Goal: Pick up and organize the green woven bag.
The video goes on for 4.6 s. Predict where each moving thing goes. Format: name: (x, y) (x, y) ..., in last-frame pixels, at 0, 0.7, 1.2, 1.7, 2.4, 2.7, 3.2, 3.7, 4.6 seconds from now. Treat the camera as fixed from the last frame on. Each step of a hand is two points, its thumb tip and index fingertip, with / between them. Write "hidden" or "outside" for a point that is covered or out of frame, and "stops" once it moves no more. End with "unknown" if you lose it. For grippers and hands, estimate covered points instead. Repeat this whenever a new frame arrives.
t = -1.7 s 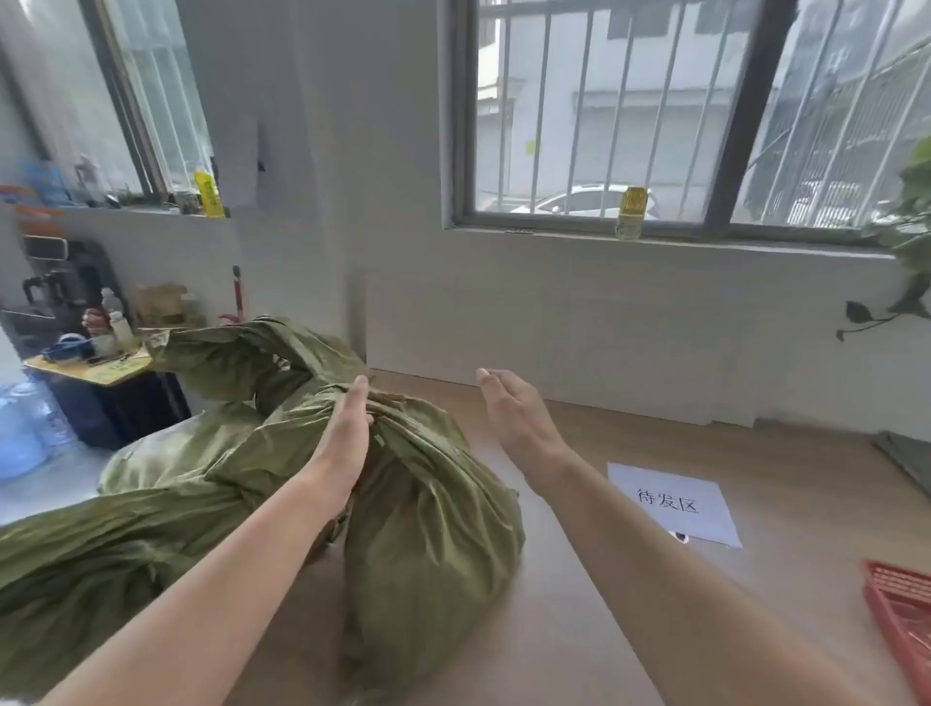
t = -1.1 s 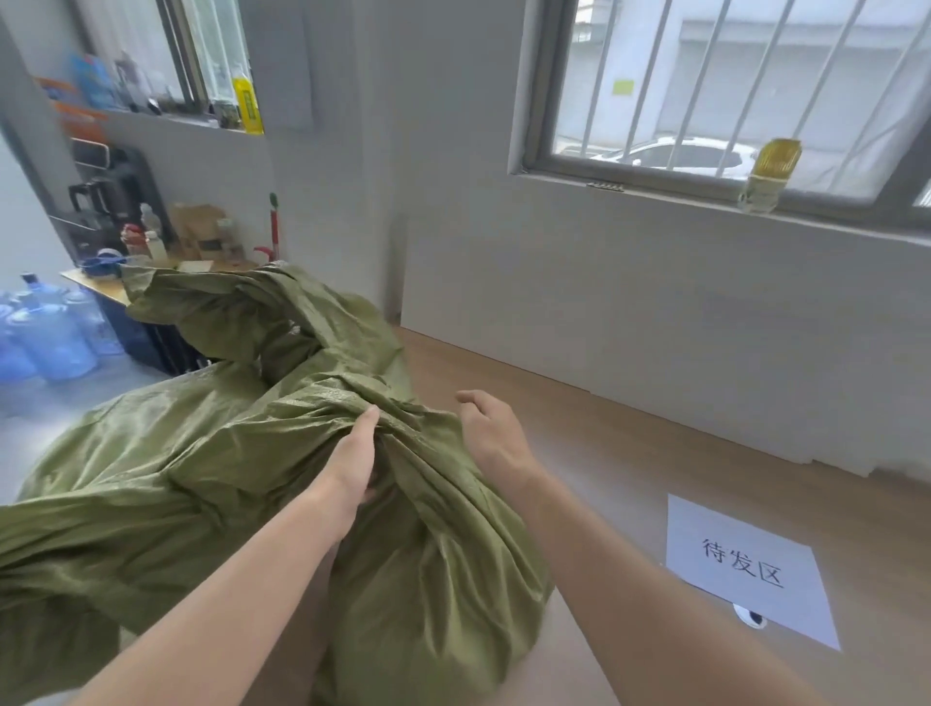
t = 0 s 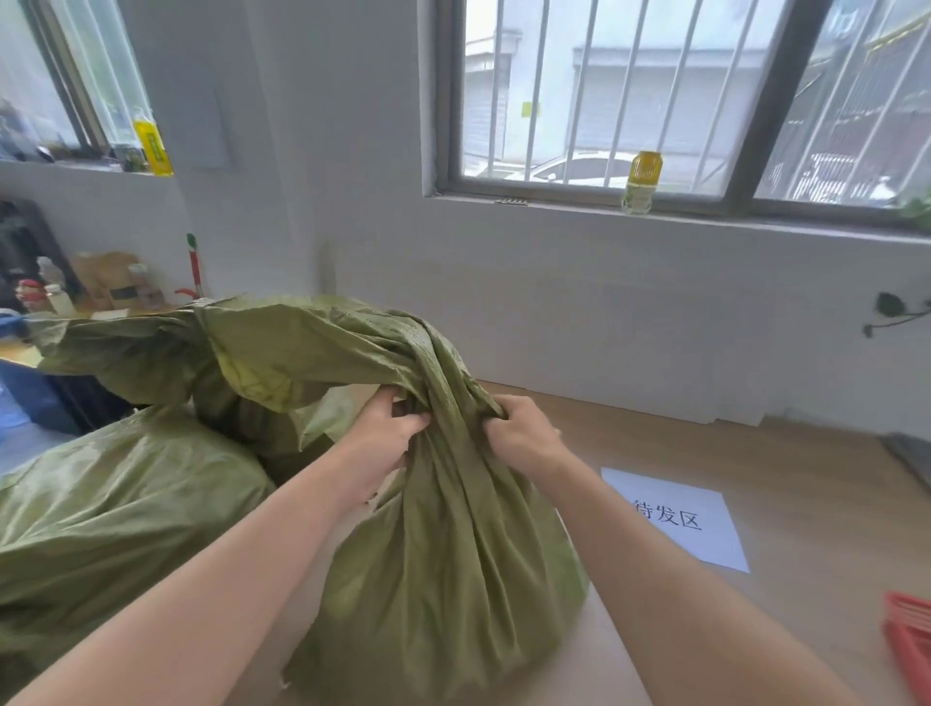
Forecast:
green woven bag: (444, 517) (657, 566) (806, 607) (831, 532) (761, 529) (798, 551) (796, 536) (806, 549) (798, 536)
left hand: (430, 412)/(431, 391) (630, 417)/(644, 368) (721, 446)/(749, 405) (642, 312)/(643, 253) (529, 334)/(538, 326) (596, 331)/(572, 306) (583, 273)/(589, 279) (623, 275)/(625, 275) (767, 303)/(712, 279)
right hand: (501, 425)/(470, 423) (798, 501)/(753, 448) (854, 442)/(791, 475) outside outside outside outside outside outside

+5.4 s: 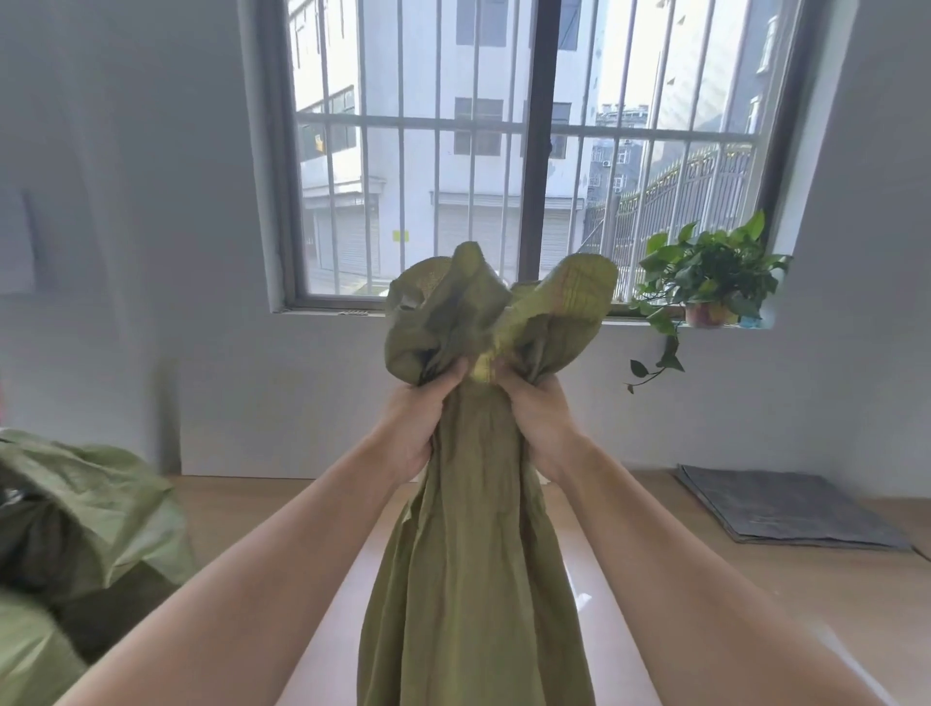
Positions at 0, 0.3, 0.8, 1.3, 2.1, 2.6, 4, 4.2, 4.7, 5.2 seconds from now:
green woven bag: (477, 517) (472, 516) (472, 523) (468, 520) (467, 519) (468, 524) (501, 576) (498, 614) (494, 628) (512, 676)
left hand: (471, 362)/(471, 362) (456, 350)/(471, 349) (472, 364)/(493, 379) (462, 363)/(499, 376) (474, 340)/(511, 356) (507, 470)/(453, 386) (525, 512)/(526, 522) (507, 522)/(504, 535) (506, 515)/(500, 536) (542, 541)/(531, 566)
right hand: (490, 361)/(483, 361) (490, 347)/(478, 359) (495, 359)/(482, 362) (482, 386)/(480, 367) (470, 371)/(490, 346) (466, 373)/(496, 348) (459, 414)/(480, 427) (491, 407)/(503, 432) (462, 420)/(472, 437) (585, 449)/(546, 454)

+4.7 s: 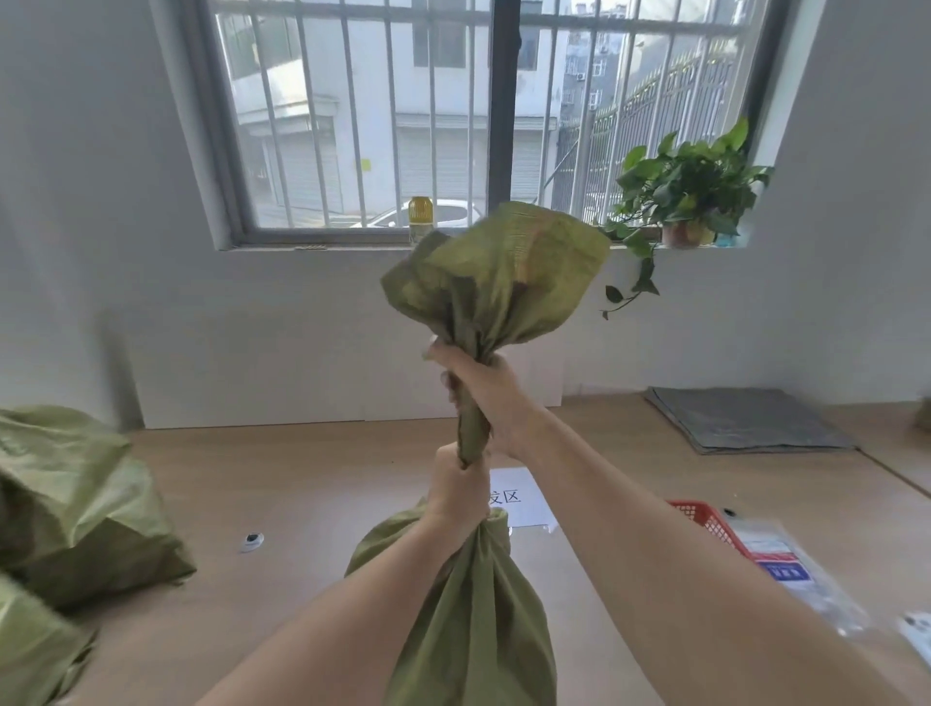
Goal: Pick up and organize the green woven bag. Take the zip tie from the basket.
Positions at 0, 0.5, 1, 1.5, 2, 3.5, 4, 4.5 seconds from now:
green woven bag: (473, 560) (493, 602) (522, 610) (603, 601) (611, 582) (639, 577) (638, 569) (640, 549)
white zip tie: hidden hidden hidden hidden hidden hidden (894, 616) (767, 482)
left hand: (481, 449)/(476, 470) (519, 472)/(509, 497) (624, 562)/(629, 585) (714, 577)/(722, 600) (747, 577)/(758, 597) (746, 577)/(751, 591) (748, 561)/(752, 576) (730, 493)/(732, 510)
right hand: (428, 353)/(440, 370) (563, 376)/(522, 384) (724, 536)/(684, 529) (822, 584)/(794, 574) (853, 612)/(829, 613) (832, 647)/(818, 632) (913, 627)/(902, 605) (785, 490)/(783, 478)

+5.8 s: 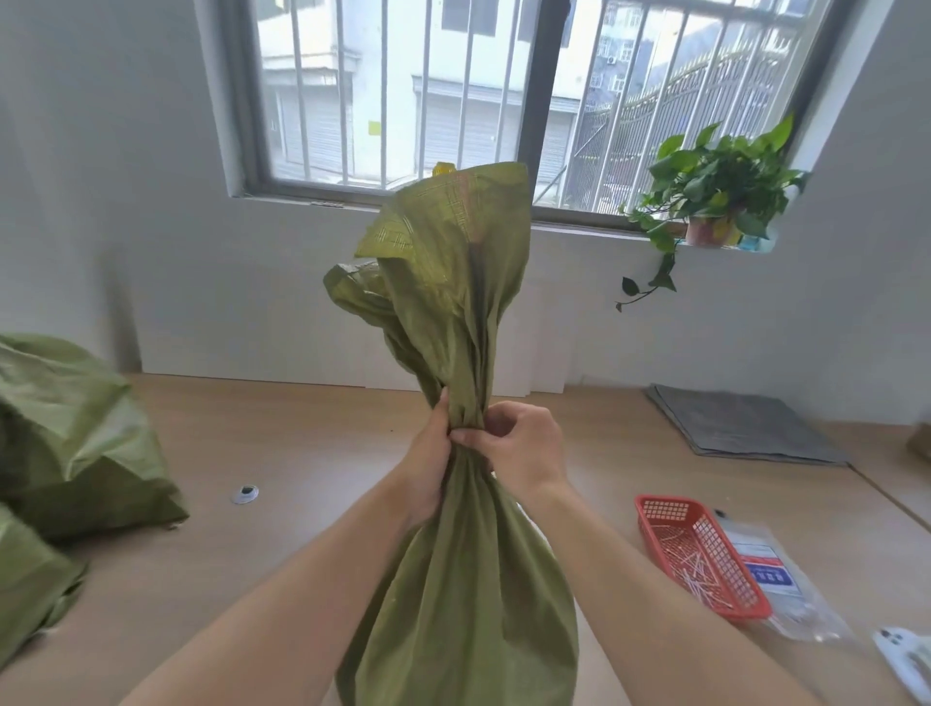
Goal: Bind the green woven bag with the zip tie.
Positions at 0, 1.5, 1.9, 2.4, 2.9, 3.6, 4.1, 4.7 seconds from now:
green woven bag: (463, 531) (474, 522) (475, 525) (475, 524) (472, 519) (468, 512) stops
white zip tie: (463, 428) (486, 424) (485, 424) (486, 422) (483, 423) (479, 414) stops
left hand: (447, 391)/(499, 419) (487, 432)/(482, 430) (480, 432)/(478, 431) (476, 435)/(480, 432) (473, 433)/(481, 429) (472, 424)/(476, 421) stops
right hand: (450, 434)/(471, 437) (494, 425)/(488, 420) (489, 433)/(489, 420) (492, 429)/(496, 427) (494, 428)/(490, 415) (490, 412)/(486, 406) (492, 414)/(483, 411) (494, 417)/(482, 416)

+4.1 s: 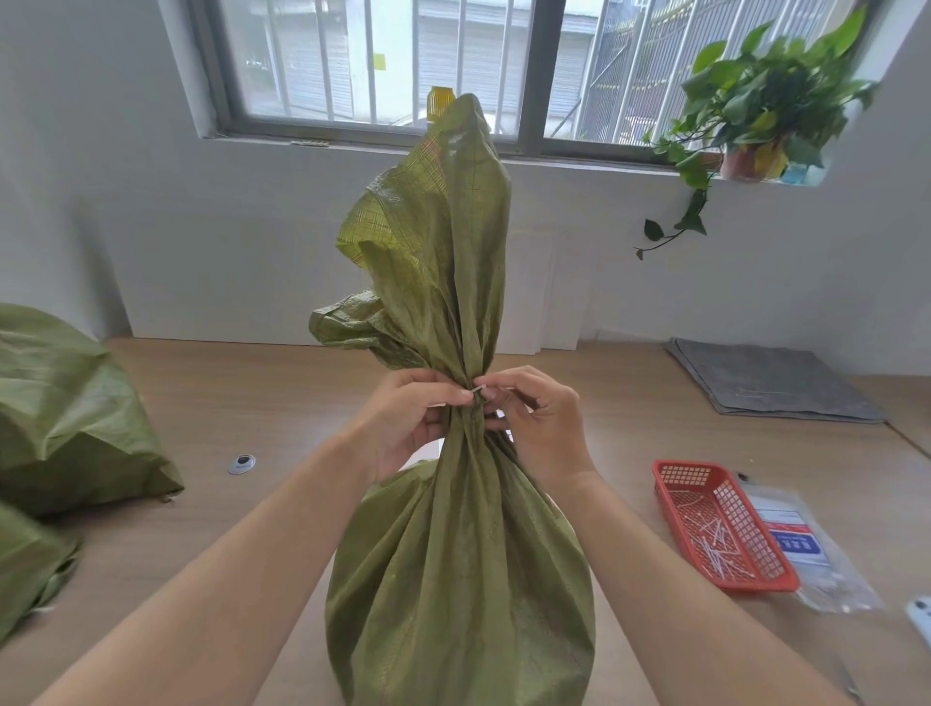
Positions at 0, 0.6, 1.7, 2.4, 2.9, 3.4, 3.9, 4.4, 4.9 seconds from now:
white zip tie: (476, 390) (474, 391) (481, 397) (484, 403) (491, 393) stops
left hand: (469, 403)/(470, 401) (468, 406)/(472, 398) (475, 411)/(476, 406) (478, 414)/(478, 409) (488, 400)/(486, 397) (494, 394)/(494, 382) (489, 392)/(492, 387) (483, 392)/(477, 393) (485, 392)/(484, 391)
right hand: (491, 389)/(480, 386) (494, 393)/(479, 391) (493, 401)/(494, 395) (495, 404)/(490, 399) (499, 397)/(501, 392) (497, 392)/(498, 394) (514, 389)/(508, 394) (504, 381)/(501, 394) (507, 385)/(516, 408)

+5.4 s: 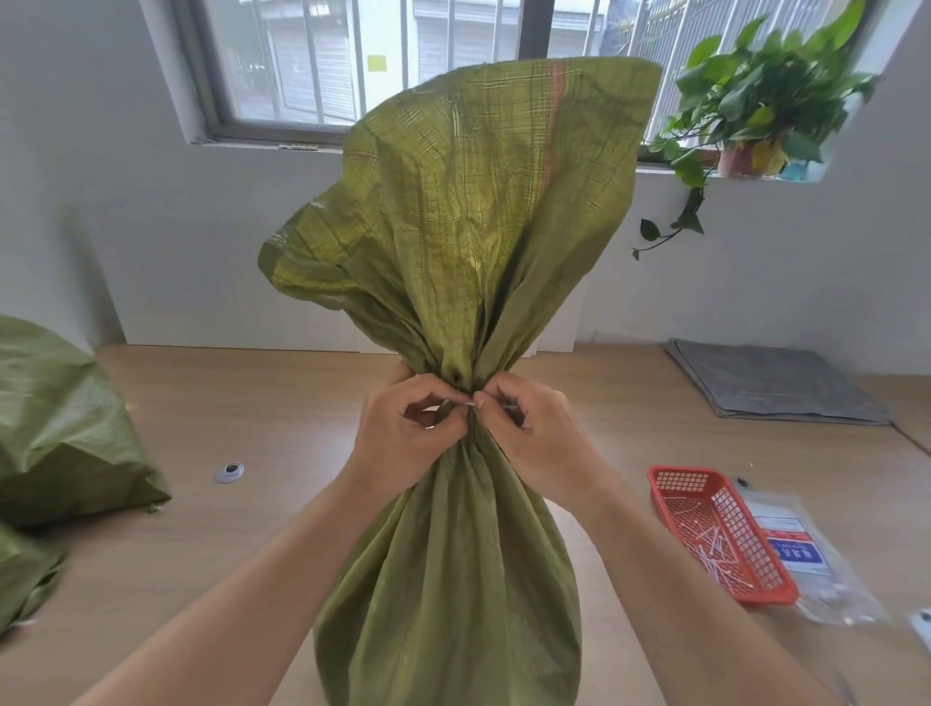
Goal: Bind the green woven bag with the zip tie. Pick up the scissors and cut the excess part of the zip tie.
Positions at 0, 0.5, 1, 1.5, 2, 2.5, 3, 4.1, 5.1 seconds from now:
green woven bag: (454, 502) (451, 508) (454, 508) (457, 512) (460, 533) stops
red-handled scissors: outside outside outside outside outside outside hidden outside (791, 621)
left hand: (466, 407)/(469, 400) (455, 403)/(455, 403) (464, 410)/(470, 397) (461, 421)/(468, 403) (388, 411)/(403, 390) (376, 402)/(393, 380) (648, 457)/(650, 415) (892, 668)/(873, 637) (803, 575)/(796, 555)
right hand: (482, 398)/(490, 423) (477, 402)/(487, 426) (487, 402)/(487, 427) (525, 381)/(496, 416) (538, 379)/(497, 394) (582, 397)/(536, 401) (809, 473)/(735, 471) outside (820, 639)/(827, 652)

